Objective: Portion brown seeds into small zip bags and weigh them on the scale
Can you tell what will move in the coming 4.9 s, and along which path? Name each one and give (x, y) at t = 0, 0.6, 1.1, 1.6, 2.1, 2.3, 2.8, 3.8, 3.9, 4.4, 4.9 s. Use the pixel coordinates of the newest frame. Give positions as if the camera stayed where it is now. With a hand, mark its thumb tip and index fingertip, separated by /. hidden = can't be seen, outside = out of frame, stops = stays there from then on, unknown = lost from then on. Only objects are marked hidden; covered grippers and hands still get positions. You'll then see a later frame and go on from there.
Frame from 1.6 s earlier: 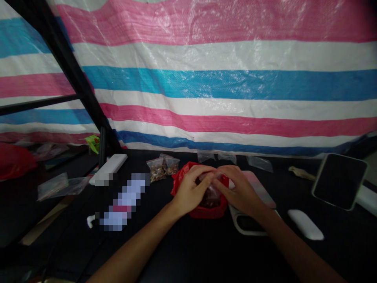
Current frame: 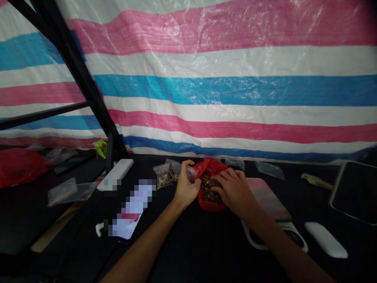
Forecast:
small clear zip bag: (192, 174) (196, 175) (191, 173) (193, 173) (189, 169) (184, 164) (203, 178) (204, 180) (202, 180) (200, 179) (188, 171)
small clear plastic scoop cup: (214, 185) hidden hidden hidden hidden hidden (212, 177) (211, 178) (209, 179) (208, 178) (214, 189)
left hand: (197, 181)/(195, 165) (201, 182)/(197, 164) (198, 181)/(196, 165) (200, 182)/(197, 166) (193, 169)/(187, 156) (189, 166)/(183, 153) (206, 181)/(206, 162) (214, 187)/(210, 171) (212, 185)/(208, 171) (211, 183)/(205, 172) (193, 167)/(188, 168)
right hand: (213, 186)/(211, 179) (213, 185)/(212, 179) (215, 185)/(211, 179) (215, 186)/(211, 181) (216, 180)/(213, 176) (217, 177)/(213, 173) (212, 181)/(208, 172) (214, 181)/(206, 172) (215, 182)/(204, 174) (214, 182)/(204, 174) (220, 189)/(211, 186)

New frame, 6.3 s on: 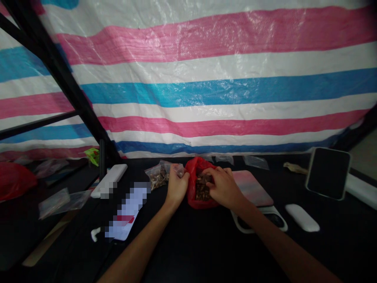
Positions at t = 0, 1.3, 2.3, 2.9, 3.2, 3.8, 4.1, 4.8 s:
small clear zip bag: hidden (181, 173) hidden (191, 177) (190, 177) (186, 173) (187, 174) (184, 176)
small clear plastic scoop cup: (209, 180) (208, 184) (204, 183) (200, 173) (199, 171) (209, 163) (206, 178) (205, 183)
right hand: (210, 184)/(203, 176) (215, 185)/(203, 184) (205, 188)/(199, 181) (206, 177)/(197, 168) (206, 174)/(196, 165) (212, 168)/(207, 159) (213, 180)/(207, 174) (208, 187)/(201, 182)

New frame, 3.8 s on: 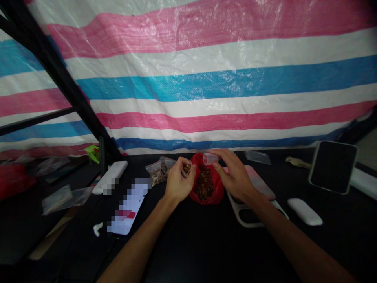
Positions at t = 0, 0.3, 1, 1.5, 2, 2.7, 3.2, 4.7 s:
small clear zip bag: (186, 169) (187, 170) (184, 173) (184, 168) (190, 173) (190, 184) (174, 166) (187, 171)
small clear plastic scoop cup: (210, 159) (207, 173) (206, 179) (202, 171) (197, 168) (205, 182) (207, 168) (200, 178)
left hand: (194, 165)/(191, 167) (195, 173)/(188, 172) (193, 174)/(189, 171) (189, 167)/(188, 167) (199, 173)/(196, 171) (200, 185)/(196, 181) (186, 168)/(179, 166) (191, 169)/(189, 164)
right hand: (213, 164)/(208, 155) (213, 176)/(208, 170) (209, 182)/(202, 178) (208, 176)/(201, 167) (206, 170)/(195, 163) (211, 183)/(203, 180) (212, 172)/(205, 164) (206, 177)/(196, 168)

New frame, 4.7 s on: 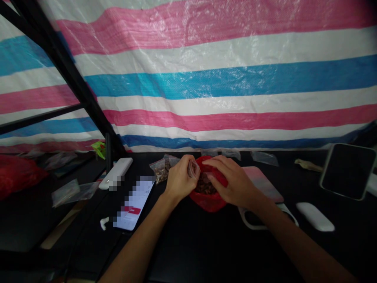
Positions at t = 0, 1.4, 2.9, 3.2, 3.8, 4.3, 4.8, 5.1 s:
small clear zip bag: (192, 170) (200, 171) (249, 183) (252, 182) (252, 180) (253, 173) (209, 175) (205, 175)
left hand: (196, 169)/(195, 163) (206, 175)/(204, 167) (190, 165)/(191, 154) (191, 172)/(197, 168) (176, 159)/(179, 158) (178, 157)/(184, 162) (186, 165)/(187, 158) (186, 166)/(188, 157)
right hand: (212, 177)/(202, 167) (212, 172)/(205, 171) (255, 182)/(240, 172) (262, 176)/(247, 161) (264, 185)/(244, 166) (244, 176)/(239, 167) (210, 178)/(200, 165) (209, 177)/(198, 169)

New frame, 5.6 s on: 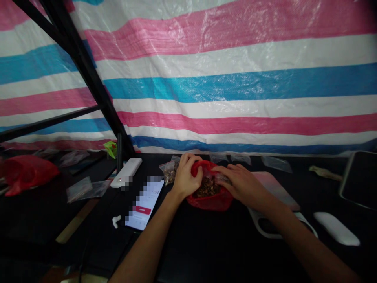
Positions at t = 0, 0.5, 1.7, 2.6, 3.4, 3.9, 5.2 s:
small clear zip bag: (222, 179) (225, 170) (261, 184) (268, 187) (249, 166) (225, 182) (256, 178)
left hand: (200, 167)/(203, 162) (218, 179)/(215, 168) (209, 169)/(216, 167) (197, 171)/(201, 175) (194, 166)/(198, 167) stops
right hand: (218, 180)/(211, 172) (219, 173)/(220, 161) (258, 176)/(251, 177) (269, 196)/(251, 166) (245, 170)/(235, 159) (224, 184)/(211, 164) (271, 179)/(248, 166)

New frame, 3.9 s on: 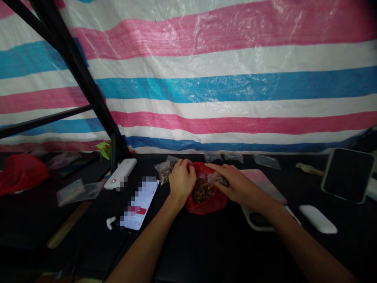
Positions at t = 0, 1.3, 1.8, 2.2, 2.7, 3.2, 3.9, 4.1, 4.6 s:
small clear zip bag: (218, 180) (247, 176) (247, 175) (246, 173) (212, 172) (195, 165) (204, 175) stops
small clear plastic scoop cup: hidden (202, 178) (202, 178) (202, 178) hidden hidden (218, 168) (215, 168) (216, 166)
left hand: (190, 166)/(193, 166) (189, 167)/(193, 168) (191, 167)/(194, 169) (192, 164)/(195, 166) (216, 184)/(215, 161) (199, 169)/(198, 156) (209, 177)/(209, 165) (211, 176)/(209, 165) (213, 175)/(210, 164)
right hand: (217, 182)/(204, 163) (261, 175)/(240, 164) (249, 181)/(236, 163) (243, 181)/(235, 164) (213, 173)/(214, 155) (212, 179)/(197, 176) (221, 172)/(216, 161) (218, 172)/(214, 162) (222, 174)/(213, 163)

